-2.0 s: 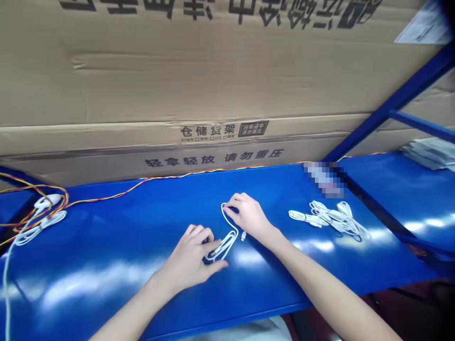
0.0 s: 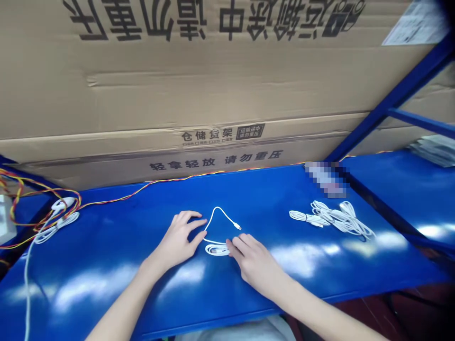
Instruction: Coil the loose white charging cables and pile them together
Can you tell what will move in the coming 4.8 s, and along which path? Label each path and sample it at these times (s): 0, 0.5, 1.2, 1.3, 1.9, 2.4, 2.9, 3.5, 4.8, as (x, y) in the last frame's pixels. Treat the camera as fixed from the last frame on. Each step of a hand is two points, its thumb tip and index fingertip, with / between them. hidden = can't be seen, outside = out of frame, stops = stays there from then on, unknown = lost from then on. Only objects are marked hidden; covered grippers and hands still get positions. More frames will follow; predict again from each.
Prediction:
white charging cable: (217, 246) (217, 248) (227, 241) (226, 241) (227, 243) (220, 242) stops
left hand: (204, 232)/(209, 223) (225, 257)/(225, 247) (219, 249)/(224, 239) (219, 248)/(224, 242) (221, 247)/(226, 244) (219, 249)/(226, 247) (200, 245)/(208, 238) (140, 199)/(138, 203) (221, 217)/(218, 221)
right hand: (235, 251)/(226, 243) (231, 244)/(228, 244) (231, 241)/(227, 240) (230, 241)/(227, 239) (233, 258)/(224, 234) (224, 246)/(226, 243) (227, 244)/(227, 244) (227, 243)/(225, 241) (228, 232)/(222, 222)

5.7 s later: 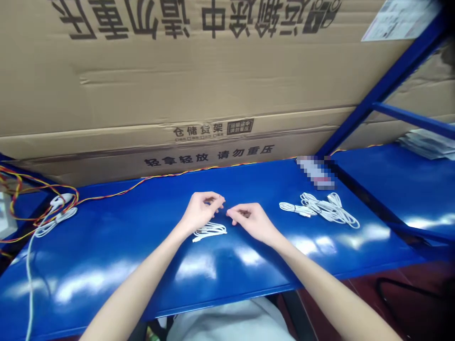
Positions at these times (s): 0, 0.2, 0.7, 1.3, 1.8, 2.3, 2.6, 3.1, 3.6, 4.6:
white charging cable: (210, 230) (210, 230) (214, 231) (214, 221) (221, 223) (220, 223) (219, 225) (218, 226) (221, 225) (214, 231)
black twist tie: (225, 209) (230, 215) (229, 218) (223, 224) (222, 230) (215, 218) (215, 222) (216, 222) (216, 222) hidden
left hand: (226, 198)/(226, 204) (224, 205)/(223, 204) (209, 236)/(217, 230) (215, 222)/(219, 217) (218, 236)/(224, 221) (217, 232)/(221, 228) (216, 232)/(221, 230) (215, 231)/(219, 230) (214, 231)/(218, 229) (212, 236)/(218, 234)
right hand: (228, 211)/(228, 221) (232, 213)/(232, 226) (232, 219)/(229, 222) (228, 227)/(229, 237) (227, 234)/(222, 232) (223, 229)/(223, 231) (218, 220)/(219, 224) (221, 225)/(218, 224) (223, 230)/(217, 225) (221, 231)/(216, 228)

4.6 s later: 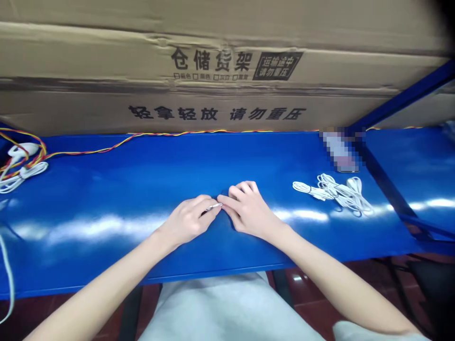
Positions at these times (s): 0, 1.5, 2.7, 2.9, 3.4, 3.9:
white charging cable: (217, 206) (220, 205) (220, 205) (221, 205) (220, 194) (219, 189)
black twist tie: hidden (224, 206) (224, 204) (225, 204) (222, 194) (221, 188)
left hand: (215, 212)/(222, 210) (217, 212)/(223, 215) (226, 206)/(224, 209) (227, 207)/(225, 210) (221, 197)/(225, 194) (219, 191)/(221, 188)
right hand: (226, 206)/(219, 202) (225, 208)/(223, 212) (233, 208)/(227, 206) (232, 208)/(227, 206) (228, 196)/(223, 191) (228, 187)/(222, 189)

